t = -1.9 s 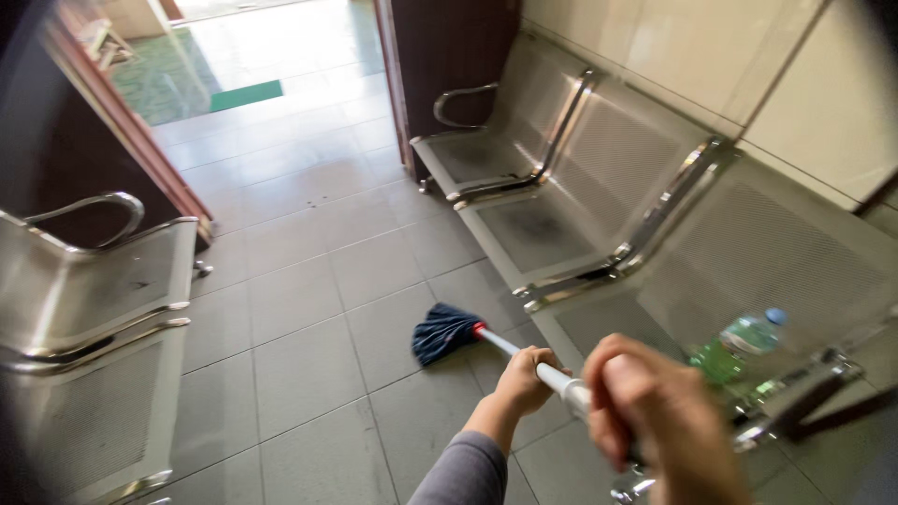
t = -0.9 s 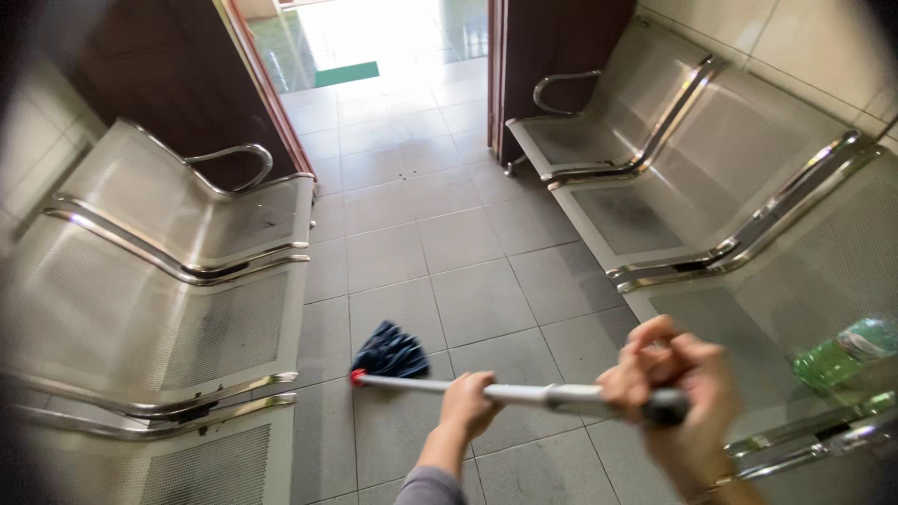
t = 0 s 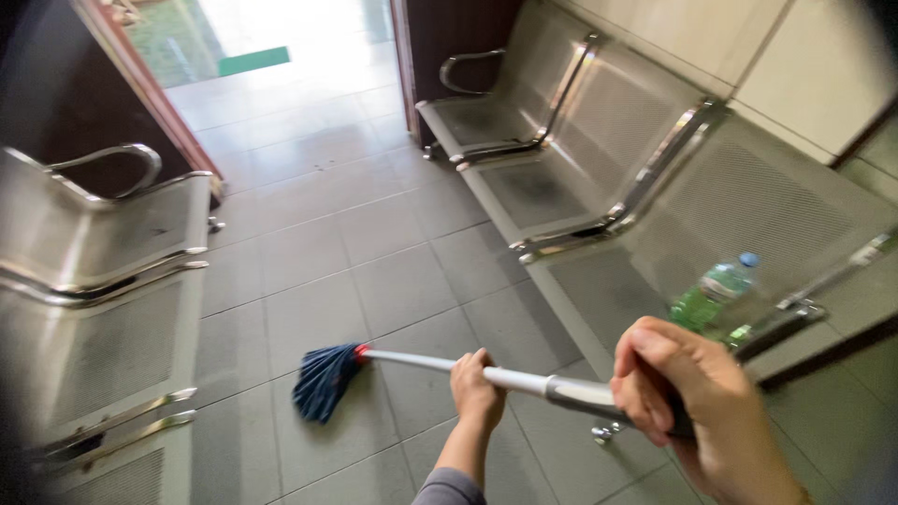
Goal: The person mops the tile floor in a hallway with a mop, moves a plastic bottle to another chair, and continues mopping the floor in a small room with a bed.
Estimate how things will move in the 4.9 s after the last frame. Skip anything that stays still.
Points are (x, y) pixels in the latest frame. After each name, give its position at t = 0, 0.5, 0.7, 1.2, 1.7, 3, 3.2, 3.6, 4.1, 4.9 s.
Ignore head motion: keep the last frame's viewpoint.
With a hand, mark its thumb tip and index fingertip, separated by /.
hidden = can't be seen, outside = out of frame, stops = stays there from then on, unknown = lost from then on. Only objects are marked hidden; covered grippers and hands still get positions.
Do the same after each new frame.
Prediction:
mop with blue head and grey handle: (443, 365) (612, 342) (604, 342) (440, 396) outside outside outside outside outside outside
left hand: (502, 375)/(491, 372) (639, 393)/(632, 381) (667, 390)/(663, 376) (522, 392)/(511, 395) (341, 490)/(332, 490) outside outside outside outside outside
right hand: (653, 343)/(635, 384) (740, 442)/(716, 457) outside (764, 309)/(726, 331) (465, 435)/(437, 469) outside outside outside outside unknown

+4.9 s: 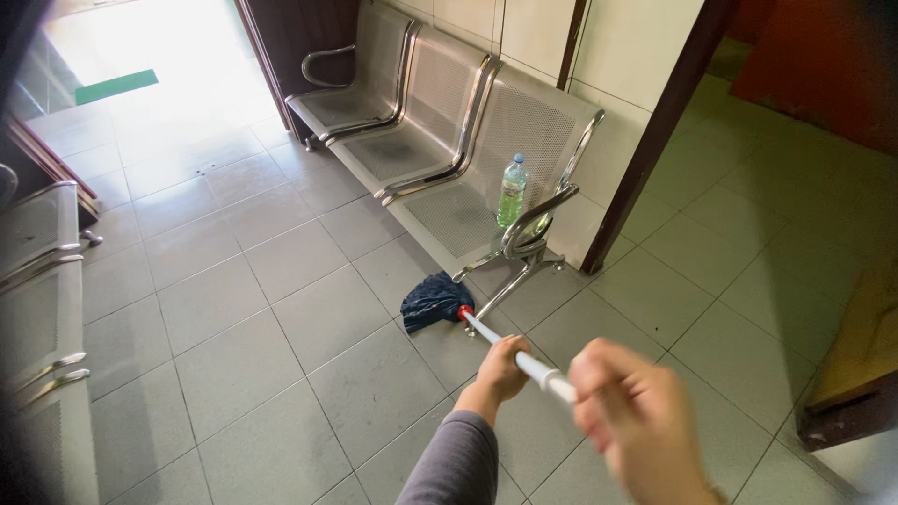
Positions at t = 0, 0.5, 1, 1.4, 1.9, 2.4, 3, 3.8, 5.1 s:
mop with blue head and grey handle: (494, 338) (414, 375) outside outside (579, 433) (566, 445) (364, 323) (351, 252) (685, 149)
left hand: (534, 365)/(528, 357) (499, 364)/(491, 362) outside (400, 478)/(391, 476) (609, 418)/(603, 410) (603, 404)/(596, 396) (421, 353)/(414, 337) (421, 276)/(408, 268) (663, 182)/(653, 198)
right hand: (581, 367)/(584, 408) (662, 237)/(651, 272) (353, 466)/(374, 497) (490, 429)/(506, 464) (823, 436)/(831, 490) outside (477, 326)/(463, 343) (430, 203)/(429, 225) (708, 21)/(726, 28)

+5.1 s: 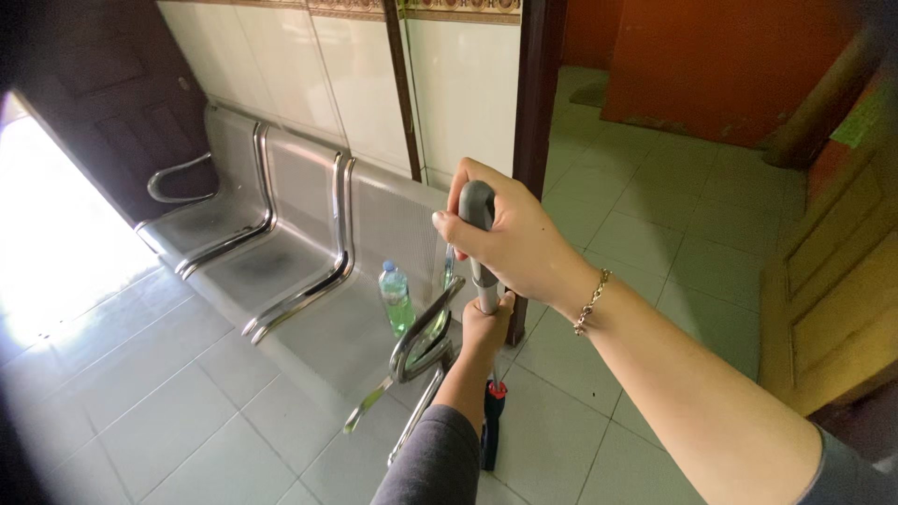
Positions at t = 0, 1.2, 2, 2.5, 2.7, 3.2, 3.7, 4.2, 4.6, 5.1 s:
mop with blue head and grey handle: (490, 316) (488, 159) (479, 147) (458, 142) (458, 142) (458, 142) (458, 142) (458, 142) (458, 142) hidden
plastic bottle of green liquid with blue cap: (397, 297) (397, 297) (397, 297) (397, 297) (420, 270) (408, 258) (447, 200) (582, 204) (684, 256) (648, 212)
left hand: (511, 295)/(506, 315) (486, 180)/(475, 175) (436, 220)/(434, 217) (427, 269)/(415, 259) (427, 276)/(415, 262) (410, 264)/(402, 255) (446, 194)/(439, 182) (591, 180)/(580, 169) (698, 211)/(690, 201) (681, 164)/(670, 156)
right hand: (435, 219)/(460, 221) (482, 156)/(478, 133) (460, 189)/(477, 171) (437, 239)/(436, 239) (433, 262)/(435, 262) (436, 267)/(437, 269) (432, 232)/(444, 202) (571, 241)/(586, 215) (654, 302)/(684, 268) (634, 251)/(660, 228)

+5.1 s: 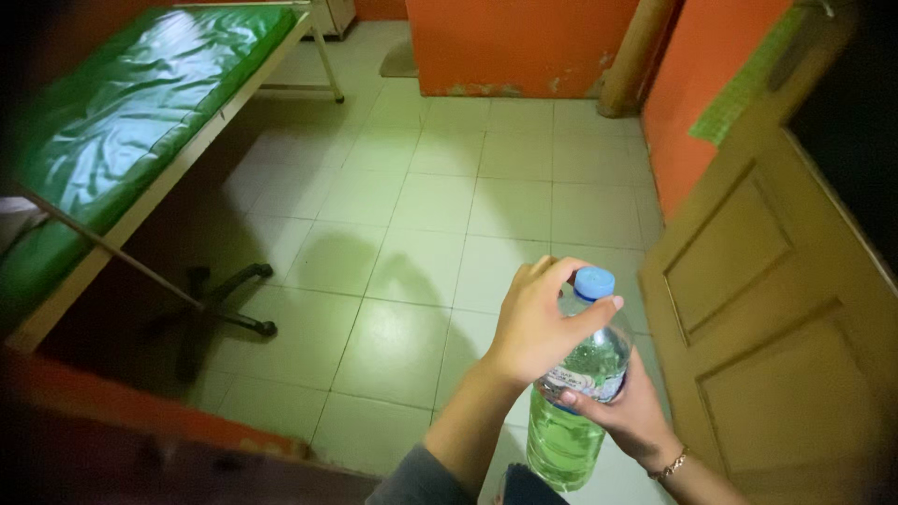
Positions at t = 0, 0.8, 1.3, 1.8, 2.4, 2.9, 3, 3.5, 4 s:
plastic bottle of green liquid with blue cap: (578, 382) (499, 227) (407, 188) (379, 148) (365, 84) (344, 57) (343, 51) (347, 42) (324, 43)
left hand: (614, 305)/(593, 280) (499, 202)/(464, 186) (414, 196)/(400, 192) (390, 164)/(388, 164) (369, 104)/(366, 108) (350, 70)/(348, 74) (349, 62)/(349, 65) (351, 52)/(354, 56) (330, 51)/(335, 60)
right hand: (566, 396)/(592, 331) (496, 263)/(504, 225) (415, 211)/(427, 194) (388, 151)/(400, 147) (371, 93)/(383, 94) (363, 83)/(379, 81) (359, 77)/(373, 79) (364, 71)/(372, 70) (340, 68)/(348, 73)

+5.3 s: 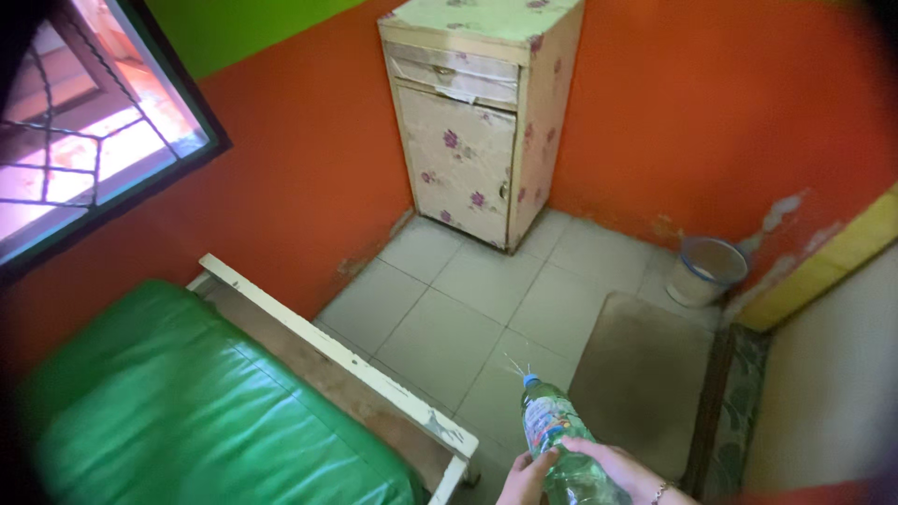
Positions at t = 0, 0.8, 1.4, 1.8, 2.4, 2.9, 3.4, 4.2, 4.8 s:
plastic bottle of green liquid with blue cap: (565, 449) (576, 504) outside outside outside outside outside hidden hidden
left hand: (550, 446)/(547, 445) (568, 503)/(570, 501) outside outside outside outside outside unknown
right hand: (570, 441)/(559, 455) (577, 486)/(575, 503) outside outside outside outside outside unknown

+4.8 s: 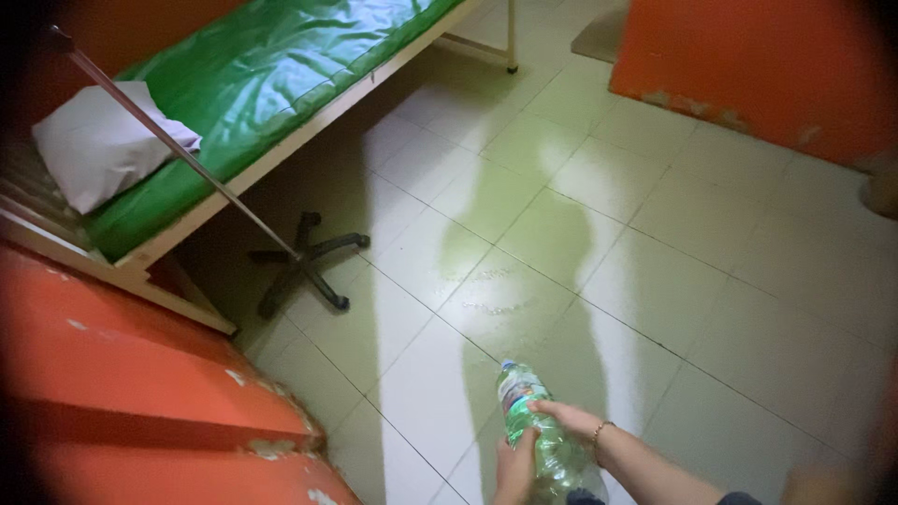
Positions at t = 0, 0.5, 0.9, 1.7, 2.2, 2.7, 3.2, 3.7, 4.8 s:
plastic bottle of green liquid with blue cap: (542, 432) outside outside outside outside outside outside outside outside
left hand: (533, 423)/(521, 423) outside/(556, 483) outside outside outside outside outside outside outside
right hand: (532, 406)/(532, 423) (585, 484)/(574, 501) outside outside outside outside outside outside outside

